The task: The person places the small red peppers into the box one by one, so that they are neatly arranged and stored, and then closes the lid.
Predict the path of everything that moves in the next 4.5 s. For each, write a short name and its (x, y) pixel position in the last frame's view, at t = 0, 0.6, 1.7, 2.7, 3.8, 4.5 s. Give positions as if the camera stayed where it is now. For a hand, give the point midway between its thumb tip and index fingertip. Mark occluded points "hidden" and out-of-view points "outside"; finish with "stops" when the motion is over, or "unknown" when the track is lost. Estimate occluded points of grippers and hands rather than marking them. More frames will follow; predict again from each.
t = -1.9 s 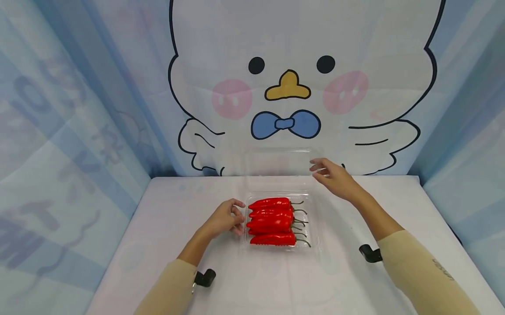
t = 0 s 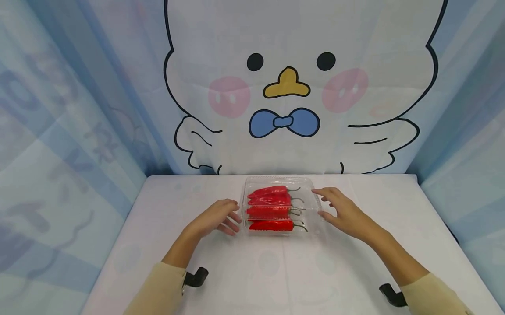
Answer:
left hand: (241, 205) (244, 217) (245, 232) stops
right hand: (316, 202) (323, 207) (319, 232) stops

